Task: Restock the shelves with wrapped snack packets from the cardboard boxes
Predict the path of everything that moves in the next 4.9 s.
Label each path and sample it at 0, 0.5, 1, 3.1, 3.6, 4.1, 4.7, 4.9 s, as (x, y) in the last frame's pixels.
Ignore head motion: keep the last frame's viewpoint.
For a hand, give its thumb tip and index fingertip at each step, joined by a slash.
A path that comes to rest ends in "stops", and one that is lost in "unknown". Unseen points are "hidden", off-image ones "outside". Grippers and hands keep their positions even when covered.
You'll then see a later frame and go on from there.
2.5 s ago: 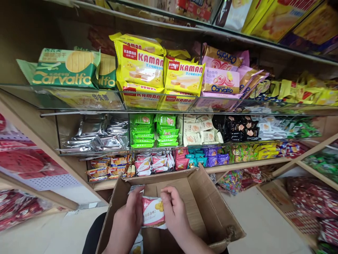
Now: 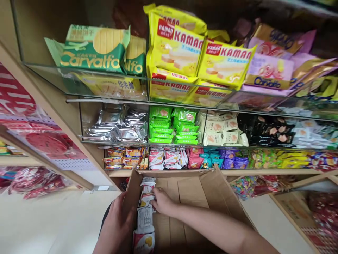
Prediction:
white and pink snack packets: (147, 200) (167, 201) (179, 203) (168, 151) hidden hidden hidden hidden
white and pink snack packets: (148, 183) (148, 183) (148, 183) (148, 183) (148, 183) (148, 183) (147, 185) (156, 197)
left hand: (132, 206)/(129, 193) (162, 193)/(161, 186) (169, 196)/(168, 197) (151, 222)/(152, 215) unknown
right hand: (152, 203)/(151, 195) (170, 196)/(170, 192) (191, 191)/(187, 200) (170, 150)/(171, 149) unknown

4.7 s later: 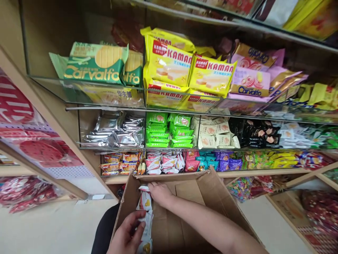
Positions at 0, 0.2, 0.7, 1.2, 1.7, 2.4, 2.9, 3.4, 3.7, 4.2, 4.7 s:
white and pink snack packets: (145, 190) (154, 201) (178, 207) (175, 215) (166, 202) hidden hidden hidden hidden hidden hidden
white and pink snack packets: (146, 222) (146, 222) (146, 222) (146, 222) (146, 222) (146, 222) (146, 222) (146, 222) (146, 222) (150, 221) (170, 201)
left hand: (144, 220)/(145, 209) (146, 205)/(141, 189) (178, 207)/(169, 195) (162, 204)/(163, 211) (154, 200)/(153, 200) (142, 223)/(144, 215) unknown
right hand: (153, 190)/(150, 188) (160, 205)/(157, 205) (188, 189)/(181, 195) (189, 197)/(185, 206) (172, 200)/(172, 190) (159, 149)/(160, 148) unknown

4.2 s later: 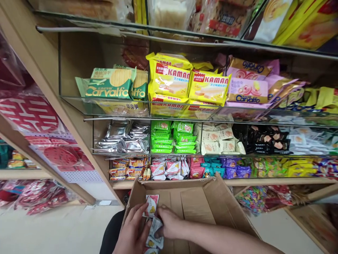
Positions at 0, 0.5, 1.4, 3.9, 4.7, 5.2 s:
white and pink snack packets: (156, 228) (176, 206) (176, 212) (165, 162) hidden hidden
left hand: (149, 220)/(150, 205) (173, 196)/(168, 194) (168, 203)/(166, 210) unknown
right hand: (156, 240)/(154, 217) (183, 191)/(179, 198) (187, 197)/(184, 209) (163, 158)/(165, 158) unknown

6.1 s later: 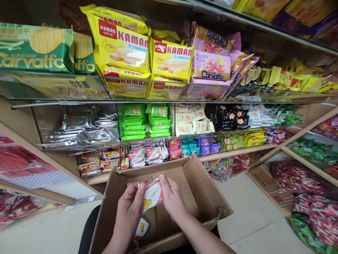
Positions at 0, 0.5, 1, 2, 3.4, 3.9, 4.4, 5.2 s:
white and pink snack packets: (152, 194) (150, 207) (148, 224) (140, 153) hidden hidden hidden hidden
white and pink snack packets: (130, 193) (130, 193) (130, 193) (130, 193) (130, 193) (130, 193) (133, 203) (150, 195)
left hand: (146, 185)/(147, 186) (139, 194)/(139, 208) (150, 216)/(150, 192) unknown
right hand: (161, 177)/(159, 190) (162, 187)/(161, 203) (149, 197)/(156, 209) (139, 156)/(142, 151) (140, 148)/(142, 149) (137, 169)/(135, 162) (138, 210)/(132, 197) (162, 187)/(161, 192)

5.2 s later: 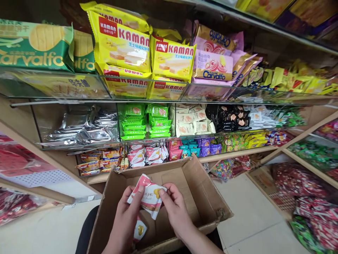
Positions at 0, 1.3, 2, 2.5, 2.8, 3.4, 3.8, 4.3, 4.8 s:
white and pink snack packets: (148, 195) (158, 155) (152, 155) (152, 155) hidden hidden hidden hidden hidden
white and pink snack packets: (139, 229) (139, 229) (139, 229) (139, 229) (132, 233) (141, 196) (150, 192) stops
left hand: (147, 188)/(146, 192) (147, 157)/(145, 155) (147, 155)/(145, 152) (130, 160)/(128, 161) (122, 186)/(121, 184) (143, 193)/(142, 189) (146, 180)/(146, 186) (136, 180)/(137, 191) (141, 185)/(141, 195)
right hand: (161, 188)/(160, 192) (165, 156)/(167, 150) (157, 154)/(158, 149) (149, 180)/(149, 180) (139, 243)/(136, 218) (143, 188)/(146, 184) (157, 177)/(155, 185) (158, 179)/(157, 188) (159, 181)/(155, 191)

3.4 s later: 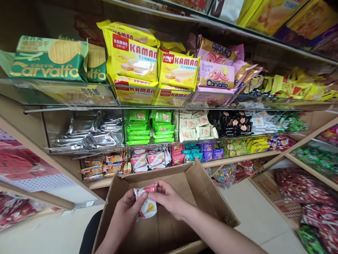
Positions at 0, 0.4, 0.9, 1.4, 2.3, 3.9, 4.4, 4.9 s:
open cardboard box: (166, 208) (166, 208) (166, 208) (166, 208) (166, 208) (276, 241) (244, 232) (228, 227)
white and pink snack packets: (146, 201) (155, 198) (153, 196) (153, 198) (139, 162) (142, 161) stops
left hand: (149, 198)/(147, 194) (152, 186)/(152, 191) (142, 185)/(143, 197) (147, 191)/(147, 201) (136, 158)/(134, 162) outside/(177, 210) (146, 246)/(149, 234) (161, 176)/(160, 173)
right hand: (149, 194)/(151, 189) (163, 182)/(160, 191) (163, 184)/(163, 193) (165, 187)/(160, 197) (147, 157)/(146, 157) unknown

